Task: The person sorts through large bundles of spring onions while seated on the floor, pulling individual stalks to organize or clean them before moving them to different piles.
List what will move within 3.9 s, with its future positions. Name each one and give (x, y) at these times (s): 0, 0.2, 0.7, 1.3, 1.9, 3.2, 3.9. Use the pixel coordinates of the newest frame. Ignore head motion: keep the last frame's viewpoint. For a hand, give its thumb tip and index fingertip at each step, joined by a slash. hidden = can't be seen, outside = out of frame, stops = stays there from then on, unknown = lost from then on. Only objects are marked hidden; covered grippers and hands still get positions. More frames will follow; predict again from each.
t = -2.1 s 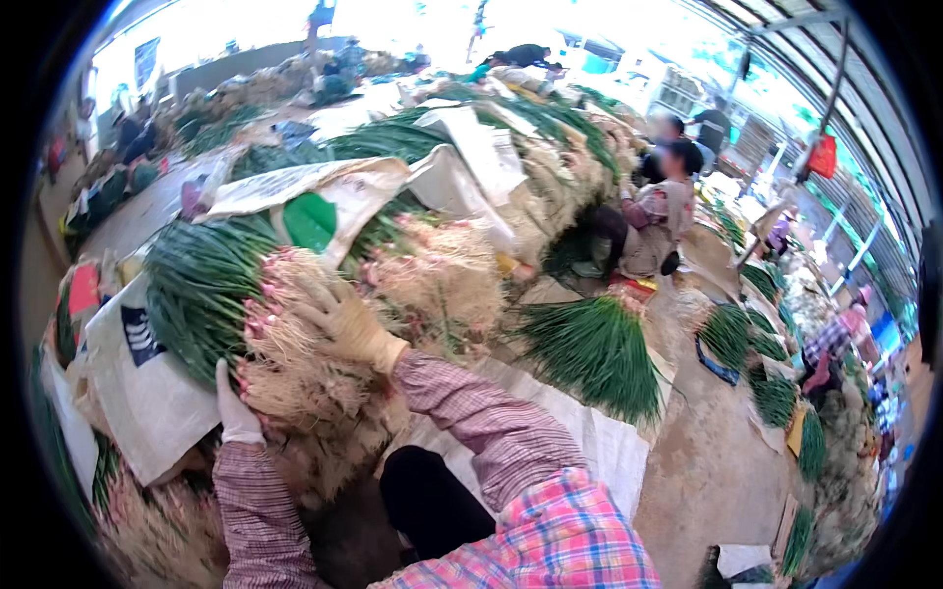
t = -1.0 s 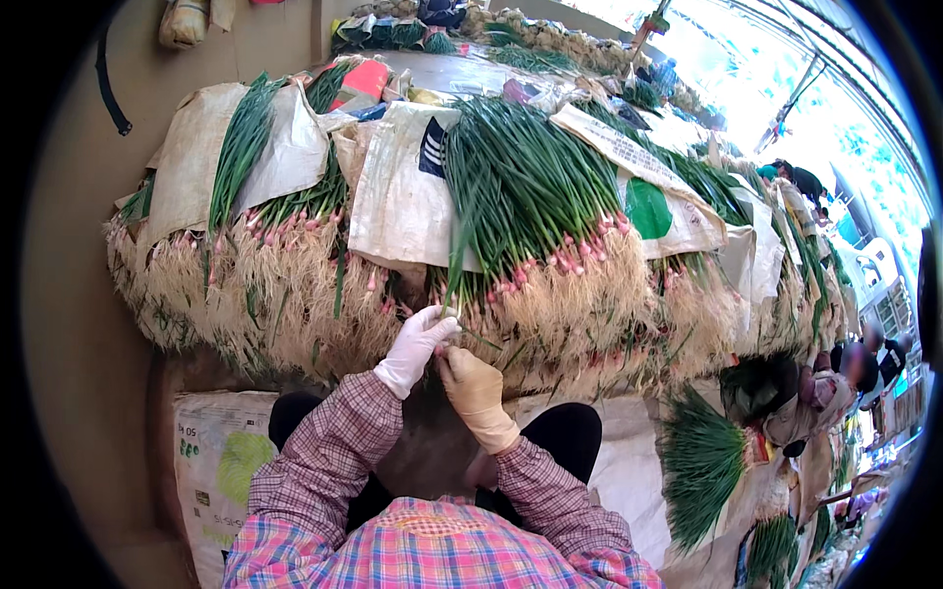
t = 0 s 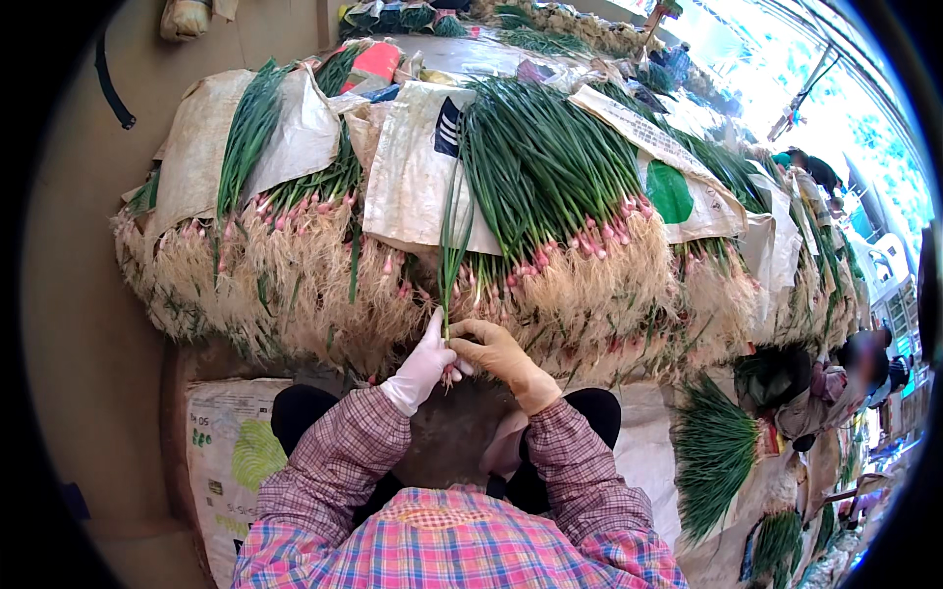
bunch of spring onions: (448, 280) (450, 285) (431, 274) (444, 256) (474, 269) (454, 272) (449, 277)
left hand: (456, 349)/(442, 308) (458, 357)/(450, 317) (428, 323)/(447, 322) (439, 308)/(450, 299) (460, 331)/(457, 293) (450, 325)/(456, 301) (454, 322)/(466, 321)
right hand: (455, 343)/(452, 337) (455, 341)/(461, 341) (497, 267)/(511, 264) (499, 260)/(501, 261) (491, 298)/(490, 302) (467, 327)/(459, 328) (470, 335)/(481, 324)

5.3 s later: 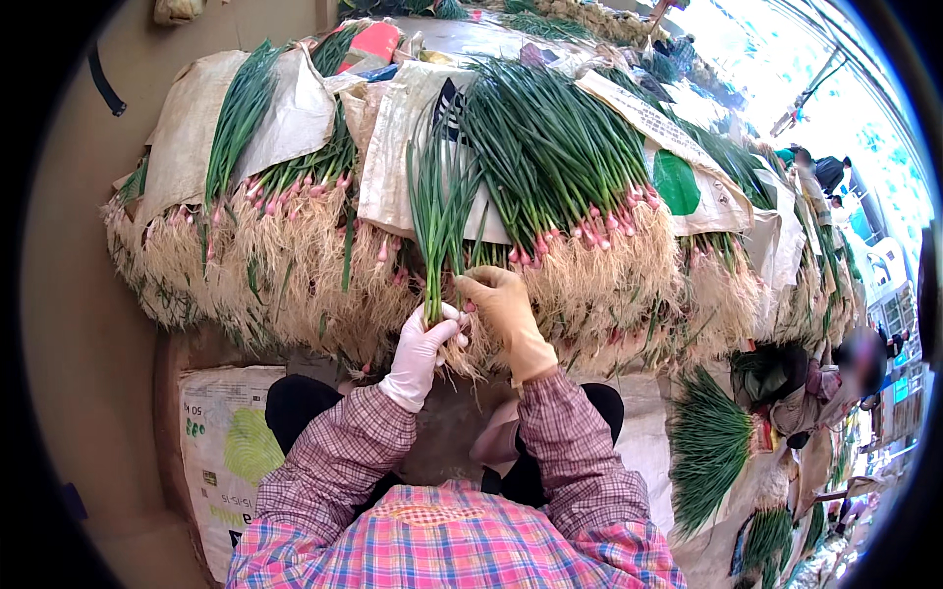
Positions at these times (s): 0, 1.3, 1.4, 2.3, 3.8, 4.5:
bunch of spring onions: (435, 253) (415, 254) (425, 255) (435, 254) (454, 259) (428, 246)
left hand: (456, 320)/(455, 314) (436, 316)/(430, 296) (448, 316)/(453, 290) (465, 323)/(461, 315) (466, 330)/(472, 340) (460, 325)/(462, 310)
right hand: (463, 277)/(465, 280) (479, 284)/(495, 287) (519, 252)/(535, 258) (488, 284)/(492, 287) (463, 287)/(462, 284) (510, 253)/(516, 259)

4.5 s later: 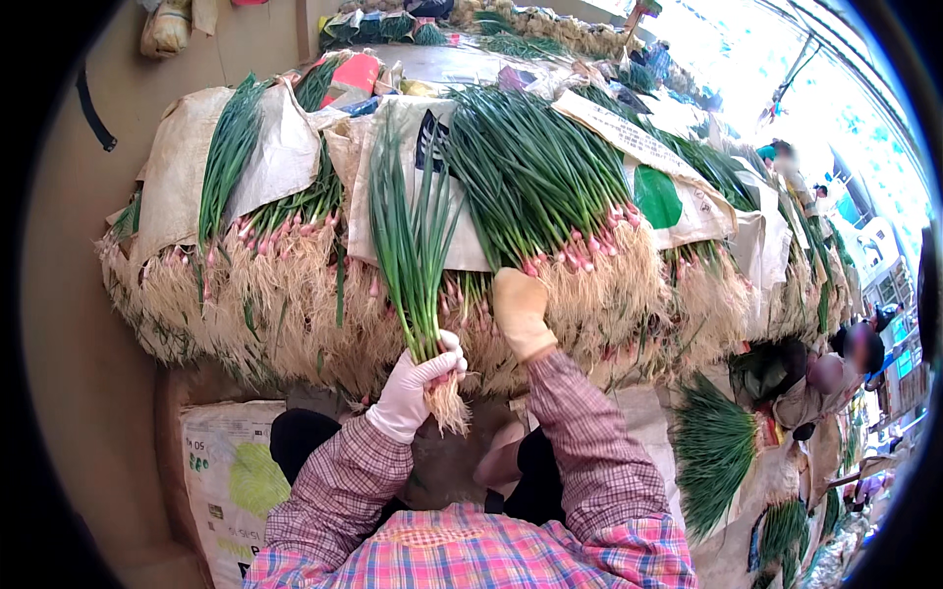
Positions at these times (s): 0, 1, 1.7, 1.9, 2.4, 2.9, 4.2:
bunch of spring onions: (415, 280) (410, 292) (435, 294) (433, 293) (412, 288) (404, 279) (409, 286)
left hand: (451, 354)/(453, 339) (452, 361)/(464, 334) (470, 355)/(478, 342) (461, 349)/(474, 350) (432, 341)/(443, 355) (439, 341)/(454, 344) (422, 341)/(440, 333)
right hand: (498, 279)/(504, 285) (539, 261)/(552, 265) (486, 329)/(490, 324) (469, 314)/(470, 316) (450, 332)/(456, 334) (522, 253)/(527, 263) (597, 464)/(593, 461)

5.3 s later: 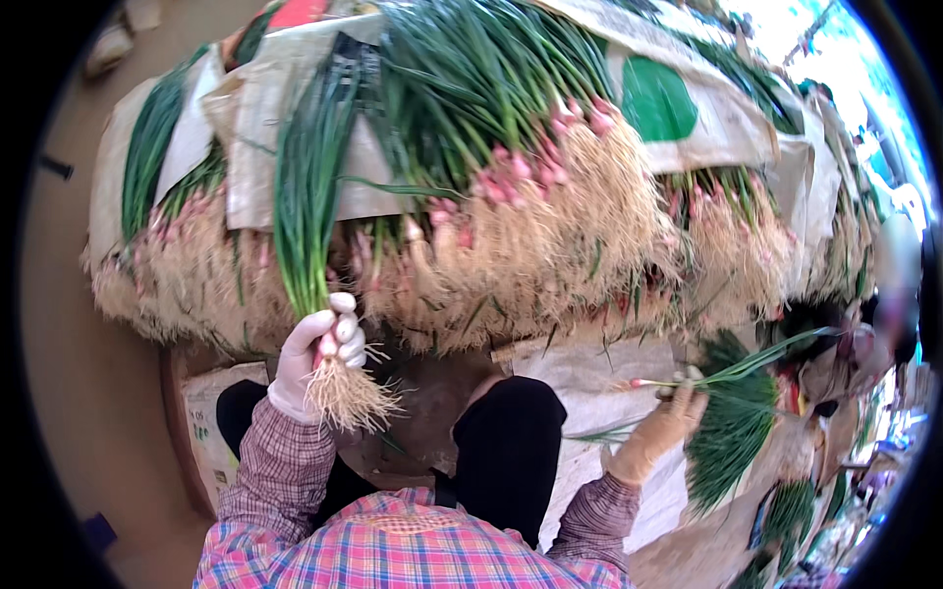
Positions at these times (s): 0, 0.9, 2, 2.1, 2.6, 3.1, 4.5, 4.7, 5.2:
bunch of spring onions: (304, 258) (286, 266) (299, 270) (283, 262) (308, 276) (308, 278) (315, 268) (316, 262) (336, 208)
single spring onion: (715, 378) (320, 257) hidden hidden hidden hidden hidden hidden hidden
small cluster of spring onions: hidden hidden hidden hidden hidden hidden hidden (392, 248) (166, 159)
left hand: (323, 314)/(343, 303) (334, 352)/(333, 336) (348, 344)/(359, 336) (330, 328)/(340, 315) (352, 333)/(362, 319) (357, 360)/(360, 346) (343, 328)/(352, 317) (357, 329)/(365, 320) (359, 314)/(355, 282)
right hand: (681, 380)/(684, 371) (372, 304)/(383, 292) (401, 269)/(407, 265) (396, 282)/(413, 265) (374, 305)/(387, 288) (403, 291)/(404, 289) (353, 301)/(363, 293) (382, 306)/(380, 291) (156, 208)/(161, 196)

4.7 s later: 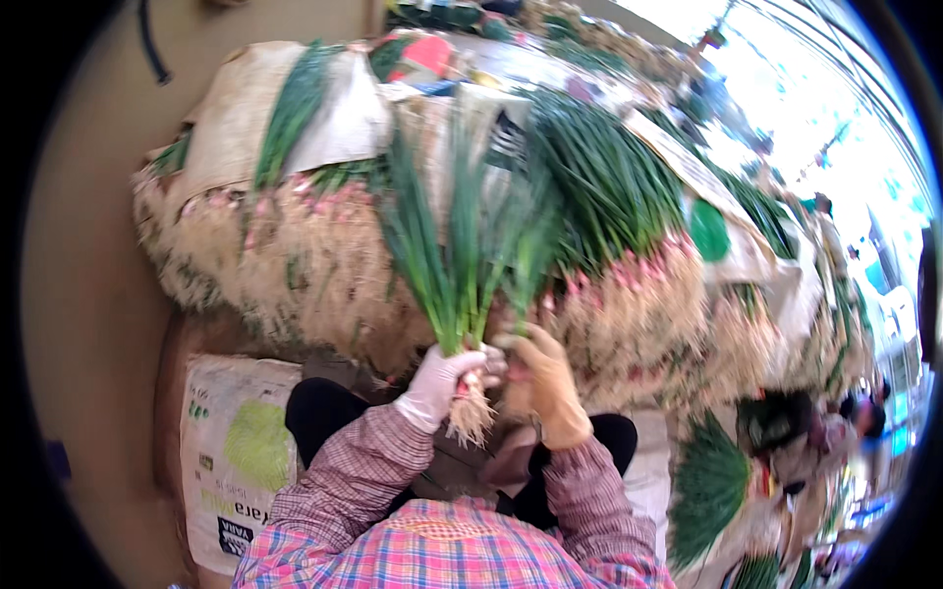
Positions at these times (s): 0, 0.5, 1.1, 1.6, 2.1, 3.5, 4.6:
bunch of spring onions: (457, 287) (469, 250) (437, 286) (462, 286) (441, 288) (456, 297) (463, 300)
small cluster of spring onions: (523, 294) (347, 135) (326, 167) stops
left hand: (482, 349)/(485, 344) (460, 341)/(469, 314) (485, 335)/(488, 324) (492, 355)/(493, 348) (471, 341)/(478, 320) (470, 348)/(484, 353) (487, 360)/(493, 353)
right hand: (516, 335)/(508, 324) (347, 174)/(345, 166) (545, 302)/(546, 311) (498, 330)/(503, 325) (569, 277)/(573, 288) (488, 308)/(485, 307) (506, 323)/(505, 325)

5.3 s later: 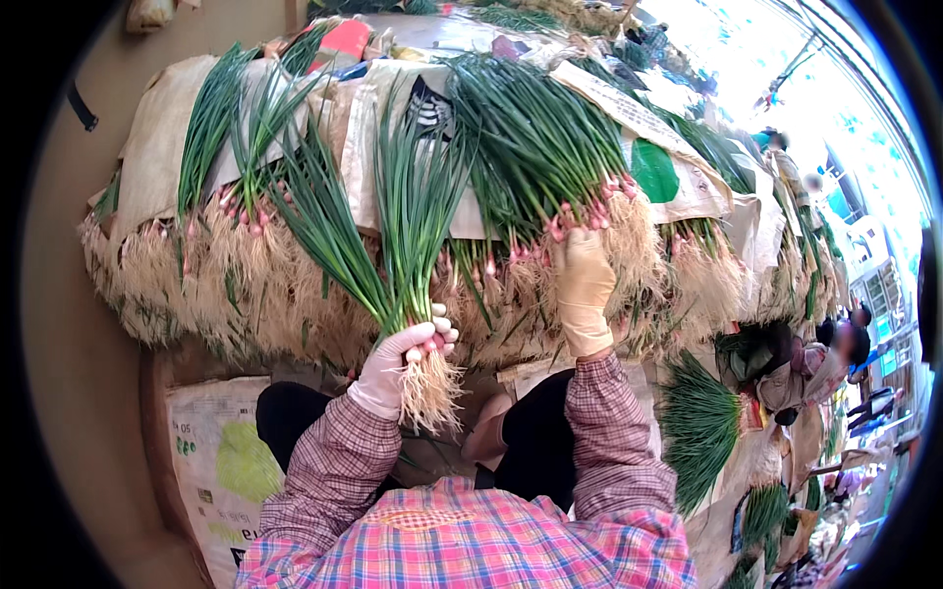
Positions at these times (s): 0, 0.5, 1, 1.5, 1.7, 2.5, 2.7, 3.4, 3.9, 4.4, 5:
bunch of spring onions: (395, 272) (411, 279) (412, 284) (405, 276) (383, 269) (388, 265) (392, 271) (399, 283) (392, 284) (392, 274) (408, 272)
left hand: (428, 327)/(437, 307) (443, 333)/(453, 324) (451, 345)/(459, 342) (440, 341)/(445, 339) (422, 328)/(428, 323) (425, 325)/(431, 321) (423, 323)/(433, 318) (431, 334)/(436, 325) (421, 331)/(433, 323) (419, 327)/(429, 314) (436, 333)/(454, 324)
right hand: (545, 252)/(569, 251) (469, 292)/(471, 286) (460, 297)/(464, 295) (472, 280)/(465, 266) (506, 308)/(506, 291) (561, 254)/(560, 256) (506, 304)/(504, 307) (463, 304)/(468, 297) (445, 312)/(441, 318) (489, 284)/(505, 270) (453, 280)/(445, 284)

